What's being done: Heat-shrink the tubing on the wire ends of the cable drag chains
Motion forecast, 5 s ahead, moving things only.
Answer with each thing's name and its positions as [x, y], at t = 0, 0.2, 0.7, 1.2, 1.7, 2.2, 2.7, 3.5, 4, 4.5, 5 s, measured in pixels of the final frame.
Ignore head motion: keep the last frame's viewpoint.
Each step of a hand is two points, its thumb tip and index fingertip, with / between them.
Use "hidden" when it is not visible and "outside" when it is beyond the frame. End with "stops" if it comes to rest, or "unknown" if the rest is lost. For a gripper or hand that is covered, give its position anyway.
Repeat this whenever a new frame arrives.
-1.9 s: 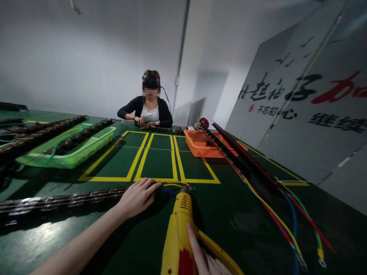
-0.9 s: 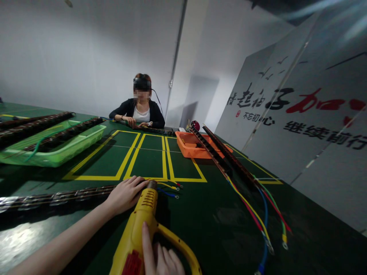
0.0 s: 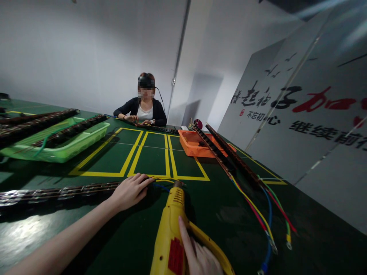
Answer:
yellow heat gun: [171, 231] [167, 231] [144, 231] [150, 230] [166, 232] [165, 233] [154, 232] [167, 234] [165, 235] [163, 234] [142, 235]
black drag chain with colored wires: [73, 192] [73, 192] [74, 193] [67, 193] [64, 194] [63, 194] [65, 193] [62, 194] [64, 194] [67, 194] [68, 191]
left hand: [146, 188]/[154, 179] [146, 187]/[154, 179] [147, 189]/[154, 180] [146, 189]/[154, 180] [146, 189]/[154, 179] [146, 190]/[154, 181] [146, 191]/[153, 183] [149, 186]/[150, 184] [151, 182]/[149, 184] stops
right hand: [190, 256]/[183, 220] [185, 257]/[179, 218] [163, 253]/[152, 219] [167, 262]/[158, 220] [174, 267]/[178, 218] [176, 265]/[176, 218] [169, 263]/[163, 222] [181, 269]/[179, 223] [181, 266]/[176, 226] [180, 269]/[170, 228] [153, 263]/[149, 227]

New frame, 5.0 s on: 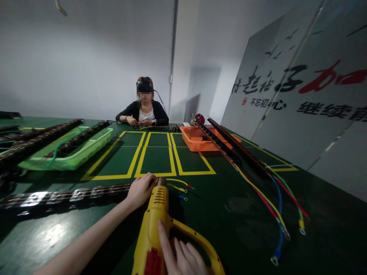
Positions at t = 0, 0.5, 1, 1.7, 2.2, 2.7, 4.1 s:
yellow heat gun: [154, 231] [168, 227] [180, 225] [178, 226] [156, 233] [163, 231] [156, 231]
right hand: [167, 255]/[160, 223] [185, 258]/[173, 214] [194, 261]/[183, 210] [196, 256]/[185, 214] [183, 259]/[166, 224] [179, 259]/[171, 223] [171, 258]/[162, 222]

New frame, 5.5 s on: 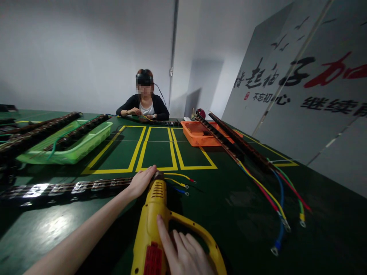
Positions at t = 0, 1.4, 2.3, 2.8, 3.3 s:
yellow heat gun: [153, 225] [213, 218] [217, 217] stops
black drag chain with colored wires: [79, 188] [85, 189] [126, 144] [188, 122] [192, 127]
left hand: [154, 167]/[159, 172] [173, 211]/[170, 209] [170, 213]/[168, 210] [171, 210]/[169, 207] [170, 208]/[169, 204]
right hand: [165, 254]/[159, 217] [194, 201]/[193, 179] [173, 132]/[173, 118] [214, 134]/[220, 129] [209, 138]/[213, 133]

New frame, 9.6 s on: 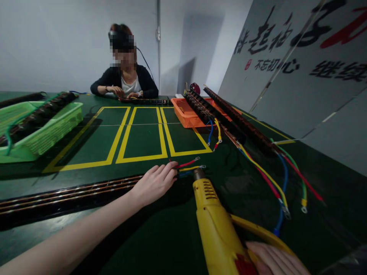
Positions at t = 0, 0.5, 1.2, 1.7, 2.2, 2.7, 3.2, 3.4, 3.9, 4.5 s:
yellow heat gun: hidden hidden [228, 236] [199, 247] [210, 245] [223, 238] [193, 249] [176, 260] [190, 247] [205, 239]
black drag chain with colored wires: [80, 196] [73, 199] [73, 199] [75, 198] [69, 200] [68, 200] [72, 198] [72, 197] stops
left hand: [175, 178]/[174, 173] [173, 174]/[173, 170] [171, 176]/[174, 170] [170, 174]/[174, 167] [168, 175]/[171, 169] [170, 174]/[171, 169] [170, 173]/[171, 169] [170, 174]/[172, 168] [165, 174]/[167, 170] [164, 172]/[166, 169]

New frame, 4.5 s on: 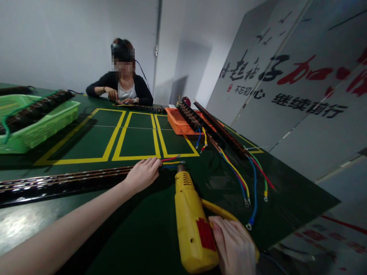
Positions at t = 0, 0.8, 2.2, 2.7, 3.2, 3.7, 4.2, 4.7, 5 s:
yellow heat gun: [192, 219] [174, 227] [180, 221] [177, 222] [199, 216] [202, 214] [176, 225] stops
black drag chain with colored wires: [71, 183] [72, 182] [76, 182] [73, 182] [70, 183] [75, 181] [78, 182] [81, 181] [82, 180]
right hand: [216, 226]/[206, 220] [205, 229]/[193, 229] [205, 223]/[200, 229] [200, 224]/[198, 232] [221, 216]/[215, 217] [225, 216]/[218, 217] [200, 227]/[196, 231] [182, 250]/[182, 202] [181, 254]/[183, 202]

